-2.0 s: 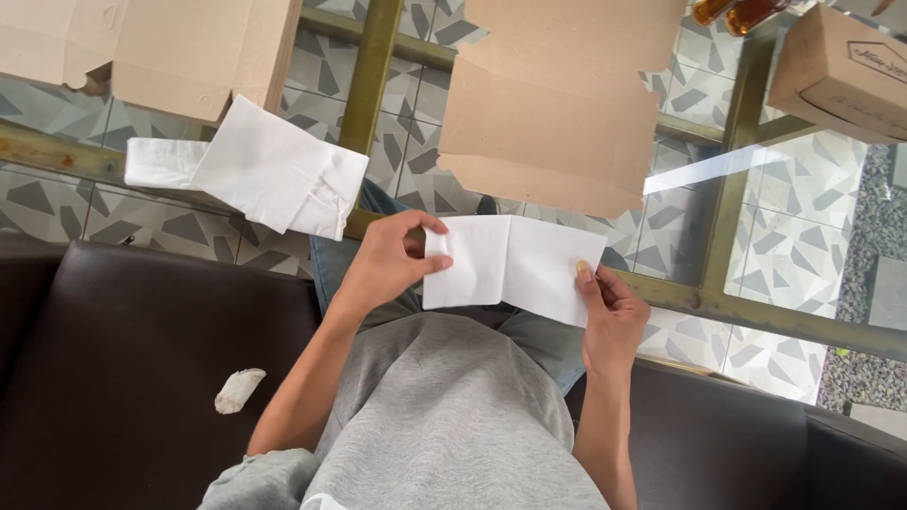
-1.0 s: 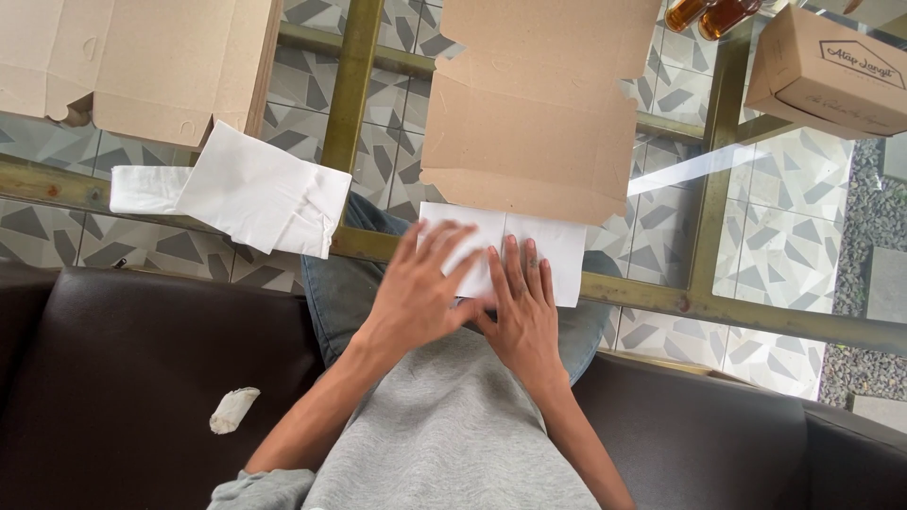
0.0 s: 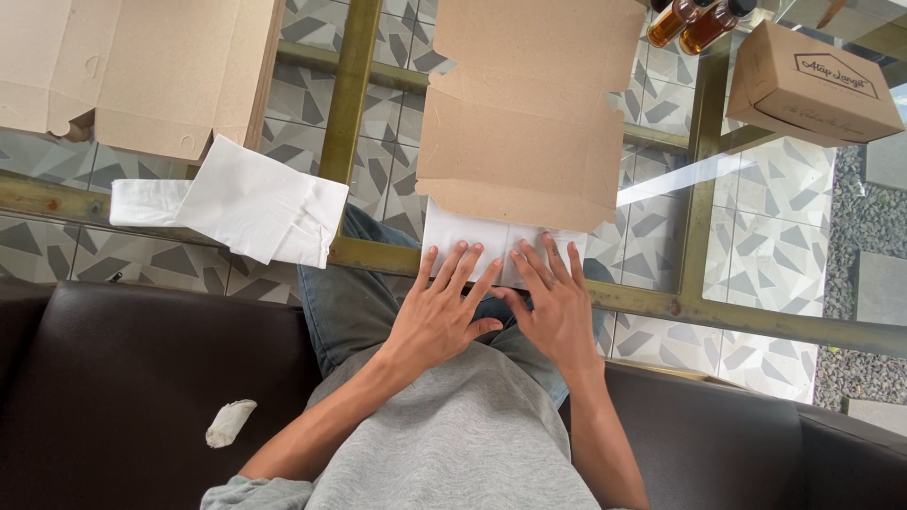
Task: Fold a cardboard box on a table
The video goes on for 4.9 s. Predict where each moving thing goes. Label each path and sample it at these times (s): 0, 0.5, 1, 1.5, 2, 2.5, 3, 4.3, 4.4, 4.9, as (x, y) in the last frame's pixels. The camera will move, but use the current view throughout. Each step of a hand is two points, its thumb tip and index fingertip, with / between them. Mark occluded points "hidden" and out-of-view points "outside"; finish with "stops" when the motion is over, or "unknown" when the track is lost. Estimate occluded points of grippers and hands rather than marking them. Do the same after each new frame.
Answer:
white paper napkin: (505, 248) (491, 241) (506, 265) (504, 275) (492, 272) (502, 261) (433, 262) (506, 274) stops
flat brown cardboard box blank: (530, 99) (529, 94) (523, 130) (527, 138) (524, 140) (526, 127) (525, 141) stops
left hand: (505, 326)/(499, 262) (509, 326)/(499, 267) (526, 331)/(517, 270) (505, 323)/(507, 290) (504, 332)/(509, 302) (505, 326)/(515, 296) (503, 320)/(509, 282) (464, 269)/(478, 249) (459, 271)/(477, 251) (463, 256)/(474, 248)
right hand: (496, 287)/(510, 254) (523, 223)/(524, 210) (530, 254)/(527, 247) (538, 266)/(528, 260) (517, 268)/(513, 262) (545, 248)/(540, 245) (531, 268)/(524, 264) (519, 280)/(526, 257) (520, 276)/(524, 255) (535, 265)/(525, 257)

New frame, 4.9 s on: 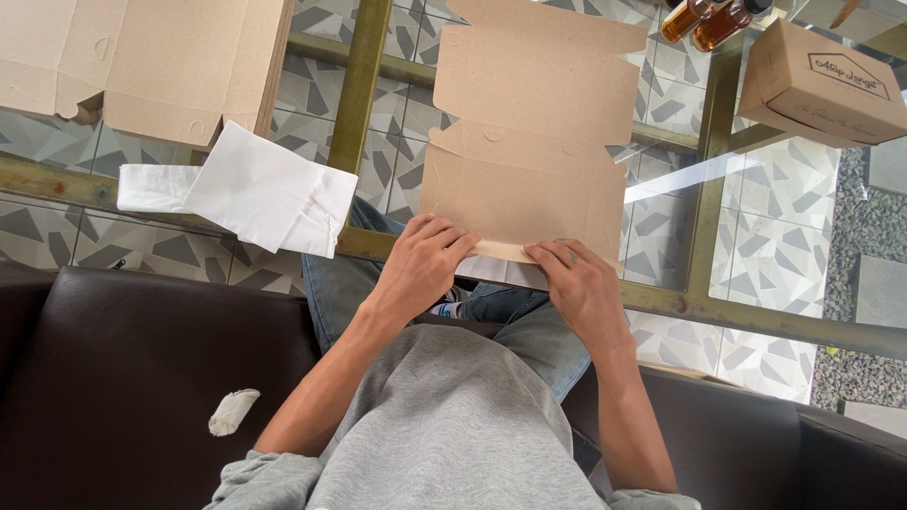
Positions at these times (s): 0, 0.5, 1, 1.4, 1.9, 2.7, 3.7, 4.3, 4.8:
left hand: (467, 251)/(478, 242) (473, 237)/(473, 233) (475, 222)/(473, 206) (511, 270)/(515, 237) (519, 293)/(520, 231) (519, 308)/(522, 234) (506, 299)/(527, 236) (505, 298)/(522, 232) (473, 286)/(484, 220)
right hand: (539, 261)/(529, 253) (543, 246)/(538, 242) (540, 232)/(532, 224) (544, 229)/(535, 219) (535, 230)/(538, 204) (503, 292)/(526, 236) (498, 296)/(527, 234) stops

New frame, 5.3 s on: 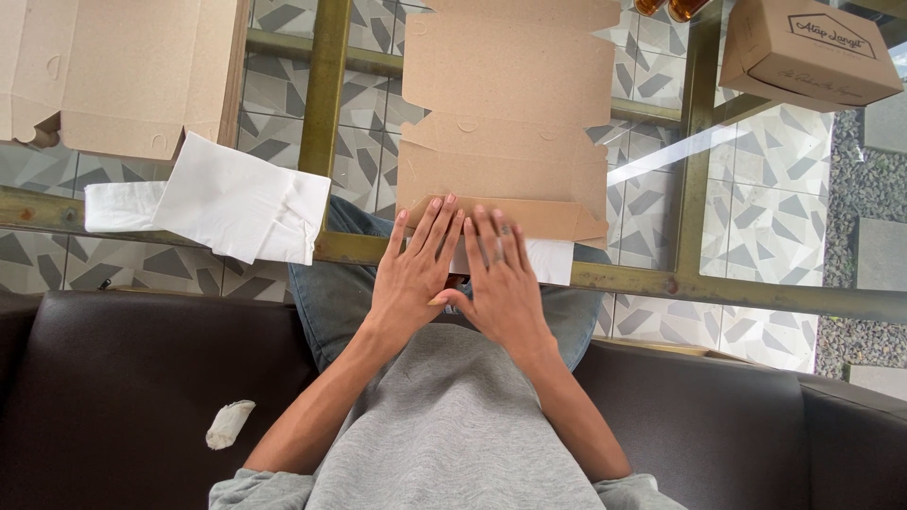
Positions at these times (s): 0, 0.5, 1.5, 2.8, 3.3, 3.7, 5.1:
left hand: (461, 287)/(461, 212) (461, 295)/(458, 213) (471, 262)/(460, 212) (490, 281)/(478, 224) (479, 292)/(480, 223) (481, 283)/(481, 223) (486, 286)/(495, 224)
right hand: (429, 301)/(462, 223) (437, 298)/(469, 219) (499, 288)/(531, 218) (489, 296)/(527, 224) (459, 309)/(482, 228) (465, 302)/(485, 228) (486, 267)/(511, 226)

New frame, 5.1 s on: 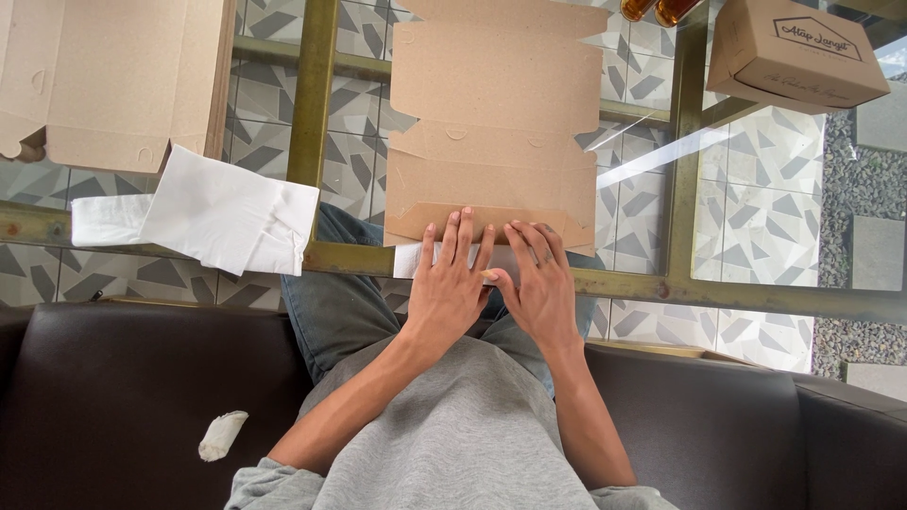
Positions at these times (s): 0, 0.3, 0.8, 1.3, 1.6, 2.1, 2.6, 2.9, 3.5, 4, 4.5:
left hand: (483, 290)/(491, 229) (482, 291)/(491, 229) (499, 285)/(496, 235) (491, 273)/(459, 227) (480, 268)/(460, 227) (486, 263)/(473, 231) (474, 246)/(467, 239) (514, 213)/(486, 216) (536, 221)/(533, 191) (538, 218)/(554, 164) (539, 221)/(555, 162)
right hand: (482, 272)/(507, 230) (480, 268)/(505, 227) (474, 285)/(502, 226) (486, 286)/(503, 225) (470, 288)/(503, 226) (484, 287)/(510, 226) (519, 284)/(542, 231) (516, 278)/(545, 229) (517, 283)/(546, 232) (511, 278)/(542, 232) (508, 276)/(540, 231)

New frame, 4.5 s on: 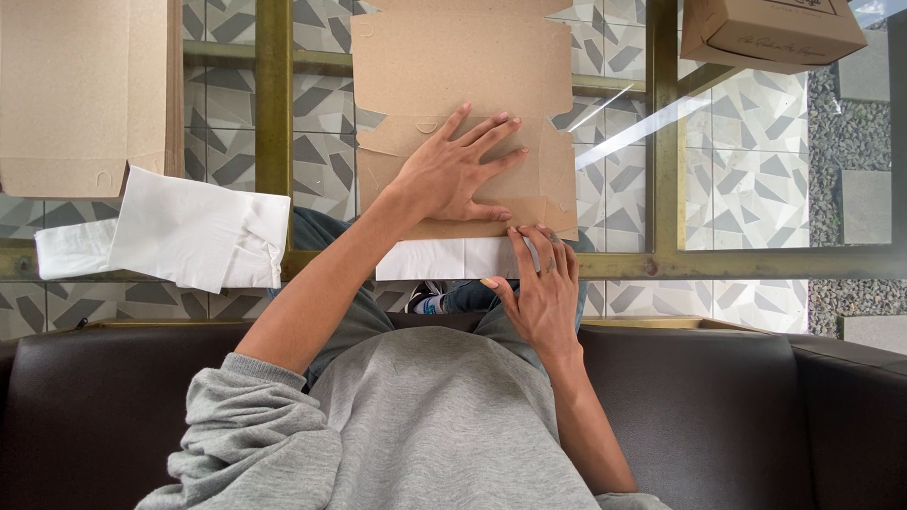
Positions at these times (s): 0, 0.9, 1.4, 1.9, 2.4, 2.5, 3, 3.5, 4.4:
right hand: (482, 280)/(510, 231) (475, 286)/(502, 236) (471, 284)/(500, 236) (464, 288)/(495, 238) (459, 279)/(488, 233) (459, 279)/(488, 233) (470, 279)/(498, 235) (475, 271)/(505, 232) (495, 262)/(522, 230)

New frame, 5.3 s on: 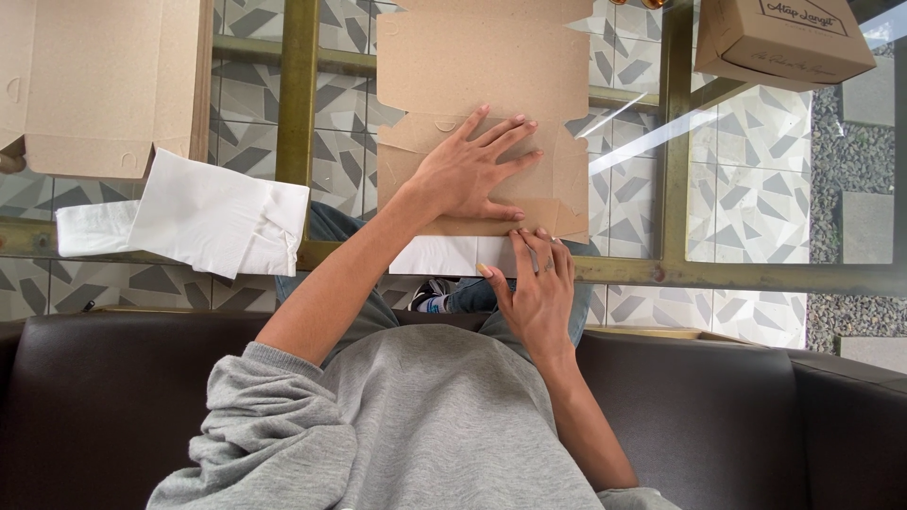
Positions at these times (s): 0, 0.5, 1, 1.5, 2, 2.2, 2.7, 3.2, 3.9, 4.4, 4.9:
left hand: (524, 220)/(540, 157) (526, 220)/(540, 158) (526, 221)/(540, 159) (497, 211)/(512, 167) (497, 214)/(511, 168) (496, 214)/(512, 167) (498, 214)/(512, 164) (497, 214)/(511, 165) (495, 216)/(511, 167) (495, 216)/(508, 168) (482, 215)/(495, 159)
right hand: (479, 268)/(512, 232) (476, 270)/(511, 233) (463, 266)/(497, 232) (467, 266)/(498, 229) (459, 269)/(492, 231) (460, 266)/(493, 229) (477, 265)/(510, 230) (474, 267)/(509, 232) (456, 269)/(490, 233) (442, 268)/(475, 231) (441, 271)/(473, 232)

